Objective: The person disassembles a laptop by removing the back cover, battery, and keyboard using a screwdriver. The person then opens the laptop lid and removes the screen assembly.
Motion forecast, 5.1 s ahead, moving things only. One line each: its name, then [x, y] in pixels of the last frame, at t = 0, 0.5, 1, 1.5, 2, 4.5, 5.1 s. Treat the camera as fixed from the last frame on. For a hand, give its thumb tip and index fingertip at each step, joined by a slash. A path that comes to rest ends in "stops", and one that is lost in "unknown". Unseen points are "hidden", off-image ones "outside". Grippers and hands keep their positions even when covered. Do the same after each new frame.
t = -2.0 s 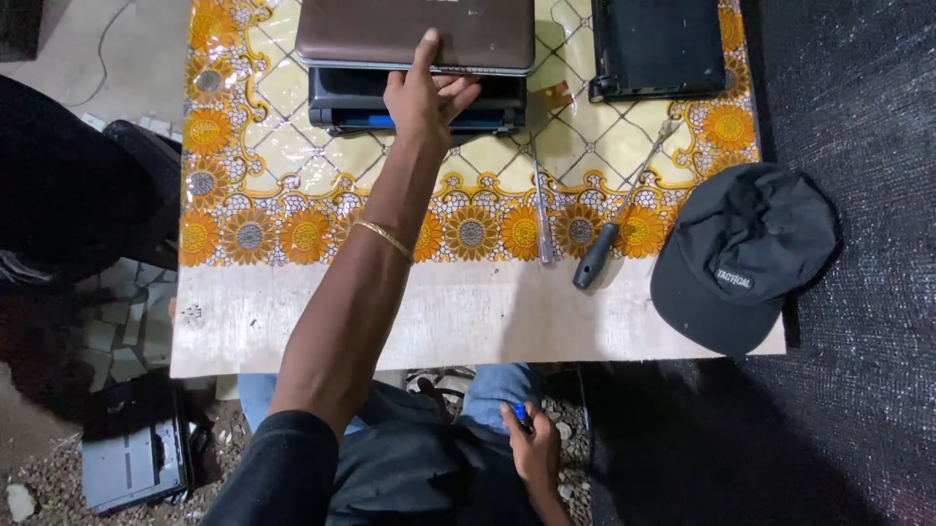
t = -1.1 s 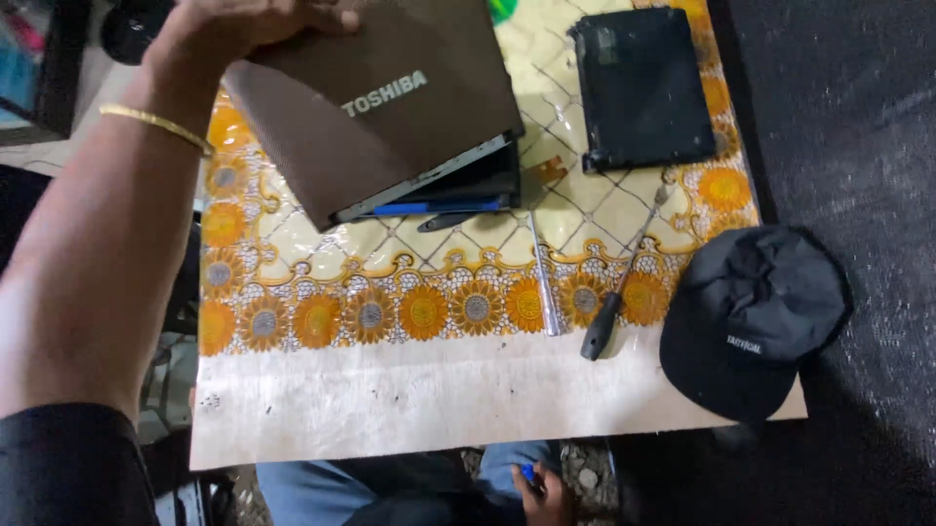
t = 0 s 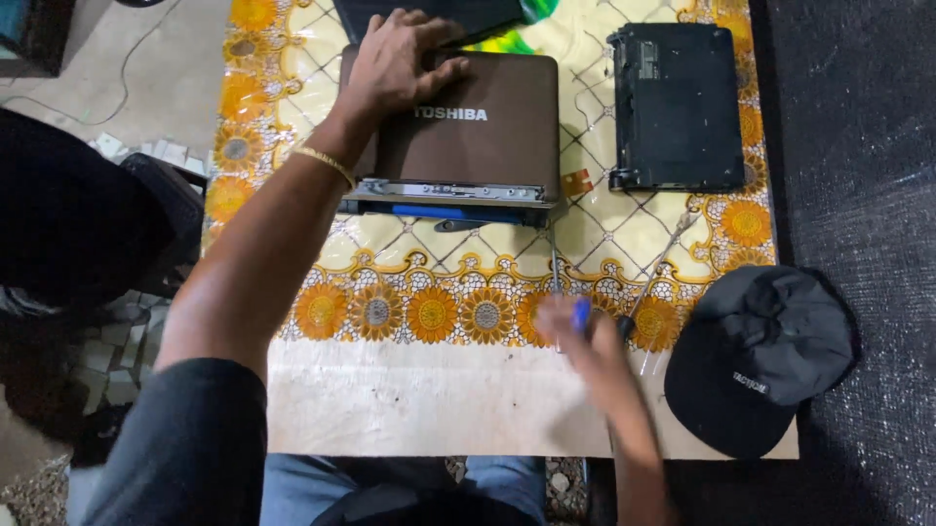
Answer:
brown Toshiba laptop: [450, 123] [441, 123] [439, 97] [425, 155] stops
stack of black and blue laptops: [448, 209] [449, 210] [462, 182] [441, 193] stops
blue-capped screwdriver: [581, 317] [561, 190] [565, 145] [544, 283] [319, 473] [218, 343] [218, 343]
black netbook with navy lid: [677, 107] [677, 107] [677, 107] [677, 107] [677, 107] [765, 422] [431, 317]
left hand: [464, 57]/[456, 28] [358, 154]/[348, 144] [362, 137]/[348, 135] [477, 317]/[482, 301] [348, 478]/[354, 486] [260, 276]/[251, 264] [310, 388]/[271, 334]
right hand: [554, 322]/[545, 315] [549, 164]/[556, 191] [554, 122]/[564, 146] [554, 187]/[518, 202] [679, 192]/[658, 208] outside/[829, 504] [498, 338]/[509, 297]

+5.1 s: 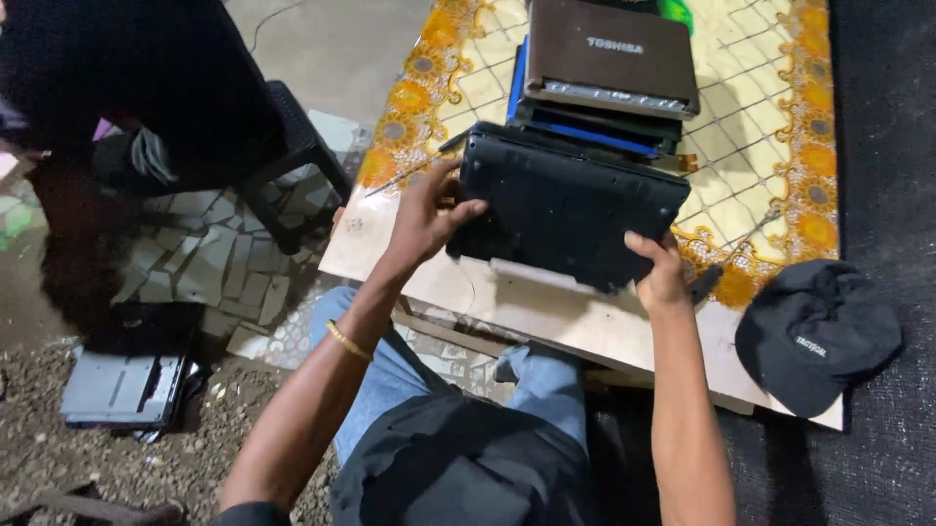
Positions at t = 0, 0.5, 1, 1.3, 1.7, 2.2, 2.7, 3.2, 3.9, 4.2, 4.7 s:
black netbook with navy lid: [567, 207] [556, 223] [540, 284] [531, 288] [529, 290] [533, 277] [548, 275] [550, 279] [548, 256] [550, 257] [553, 264]
left hand: [488, 208]/[474, 155] [474, 225]/[462, 172] [463, 297]/[450, 246] [463, 304]/[449, 240] [458, 327]/[459, 249] [467, 246]/[474, 221] [489, 231]/[498, 218] [495, 229]/[500, 219] [488, 207]/[489, 198] [491, 221]/[494, 206] [488, 242]/[494, 216]
right hand: [620, 234]/[632, 210] [630, 227]/[650, 221] [614, 339]/[637, 278] [602, 346]/[627, 281] [601, 326]/[617, 286] [597, 323]/[612, 300] [610, 302]/[621, 312] [609, 308]/[618, 282] [621, 318]/[632, 291] [626, 316]/[645, 297] [629, 308]/[654, 297]

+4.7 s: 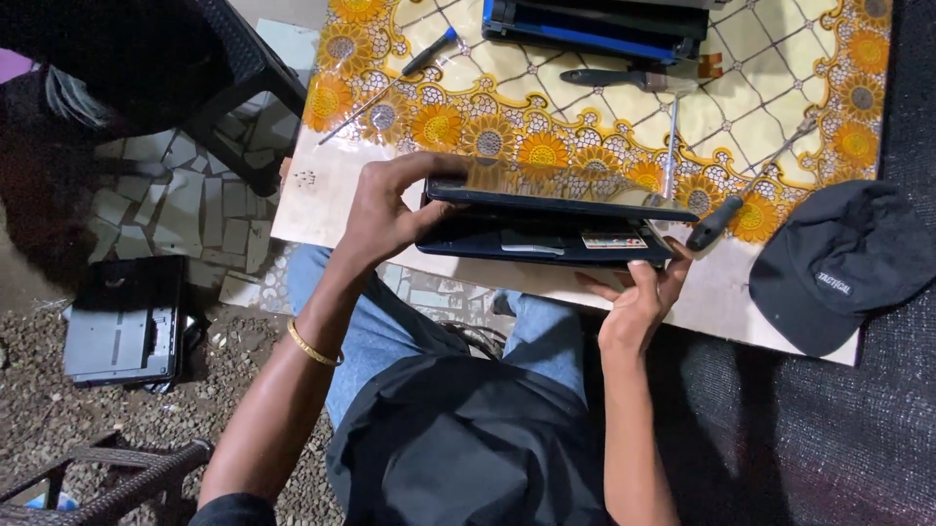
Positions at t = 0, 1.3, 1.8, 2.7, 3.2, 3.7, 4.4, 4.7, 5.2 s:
black netbook with navy lid: [548, 224] [587, 88] [596, 157] [614, 259] [642, 338] [647, 390] [566, 311] [561, 294] [555, 277]
black drive bay cover panel: hidden hidden hidden hidden hidden hidden [617, 342] [602, 326] [582, 311]
left hand: [467, 204]/[472, 170] [464, 83]/[460, 49] [472, 133]/[477, 122] [524, 258]/[499, 199] [525, 291]/[521, 253] [548, 322]/[536, 283] [446, 258]/[474, 241] [429, 241]/[461, 249] [404, 231]/[425, 237]
right hand: [638, 261]/[667, 246] [710, 76]/[725, 78] [722, 136]/[726, 128] [763, 247]/[741, 208] [808, 333]/[818, 289] unknown

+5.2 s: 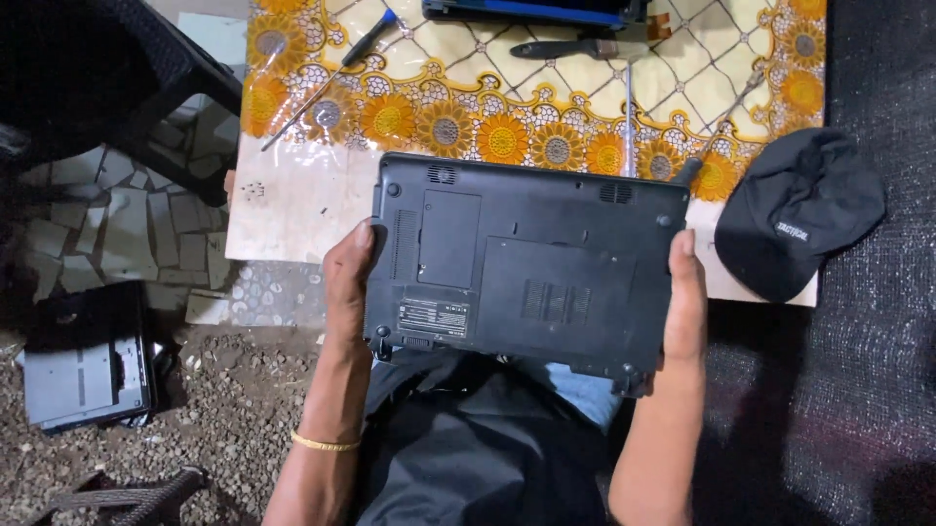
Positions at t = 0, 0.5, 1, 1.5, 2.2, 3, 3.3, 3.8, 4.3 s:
blue-capped screwdriver: [341, 69] [341, 69] [341, 69] [347, 48] [497, 61] [522, 105] [553, 153] [567, 135] [568, 112]
black netbook with navy lid: [526, 267] [502, 226] [491, 207] stops
black drive bay cover panel: [557, 298] [530, 244] [521, 224] stops
left hand: [367, 235]/[390, 238] [404, 190]/[412, 208] [395, 167]/[396, 193] [344, 93]/[328, 77] [451, 126]/[448, 99] [487, 126]/[501, 108] [514, 171]/[527, 165] [517, 158]/[514, 148] [547, 117]/[534, 105]
right hand: [668, 209]/[628, 202] [597, 200]/[598, 230] [584, 175]/[588, 190] [624, 182]/[601, 189] [612, 188]/[602, 197] [608, 188]/[597, 199] [624, 179]/[615, 183] [548, 86]/[537, 63] [528, 86]/[552, 54]

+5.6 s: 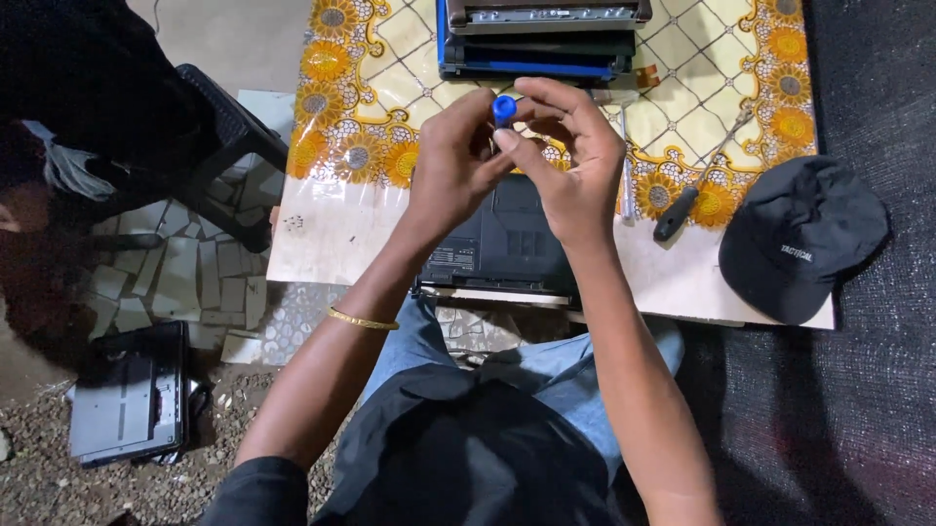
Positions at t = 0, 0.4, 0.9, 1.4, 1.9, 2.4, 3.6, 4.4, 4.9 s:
blue-capped screwdriver: [500, 134] [526, 132] [529, 130] [523, 125] [527, 132] [501, 137] [352, 232] [329, 235] [286, 261]
left hand: [528, 135]/[512, 131] [533, 145]/[519, 149] [538, 152]/[530, 145] [534, 142]/[507, 141] [538, 145]/[532, 121] [527, 149]/[498, 146] [332, 222]/[337, 222] [305, 224]/[308, 227] [264, 253]/[265, 254]
right hand: [503, 135]/[518, 90] [519, 127]/[535, 87] [533, 130]/[537, 87] [525, 126]/[528, 79] [515, 131]/[534, 92] [562, 126]/[554, 95] [533, 224]/[541, 204] [591, 186]/[596, 189] [756, 134]/[744, 135]

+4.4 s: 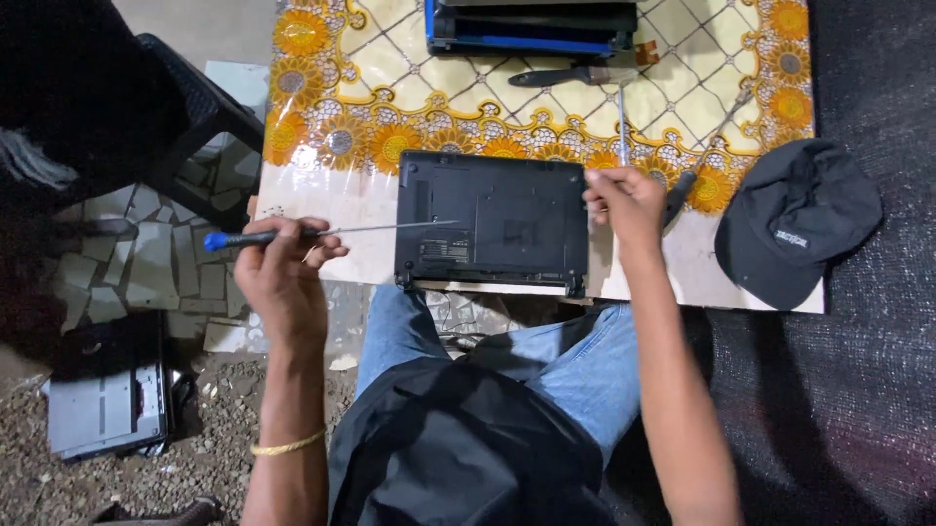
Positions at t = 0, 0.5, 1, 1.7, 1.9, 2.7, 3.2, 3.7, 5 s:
blue-capped screwdriver: [314, 232] [269, 262] [266, 264] [259, 274] [264, 269] [378, 235] [369, 232] [324, 257] [341, 313]
black-handled screwdriver: [696, 167] [696, 167] [705, 187] [745, 152] [716, 212] [669, 240] stops
black drive bay cover panel: [521, 232] [521, 232] [521, 232] [521, 232] [521, 232] [521, 232] [523, 232] [605, 129] [541, 122]
left hand: [288, 222]/[291, 224] [244, 254]/[245, 255] [243, 257]/[244, 257] [233, 273]/[236, 274] [240, 267]/[242, 266] [370, 228]/[369, 230] [348, 231]/[351, 230] [294, 257]/[297, 257] [360, 282]/[359, 277]
right hand: [589, 174]/[593, 177] [755, 118]/[742, 117] [665, 186]/[704, 186] [714, 164]/[739, 147] [690, 224]/[714, 205] [543, 212]/[554, 193] [540, 204]/[543, 197] [631, 125]/[641, 107] [564, 211]/[596, 177]

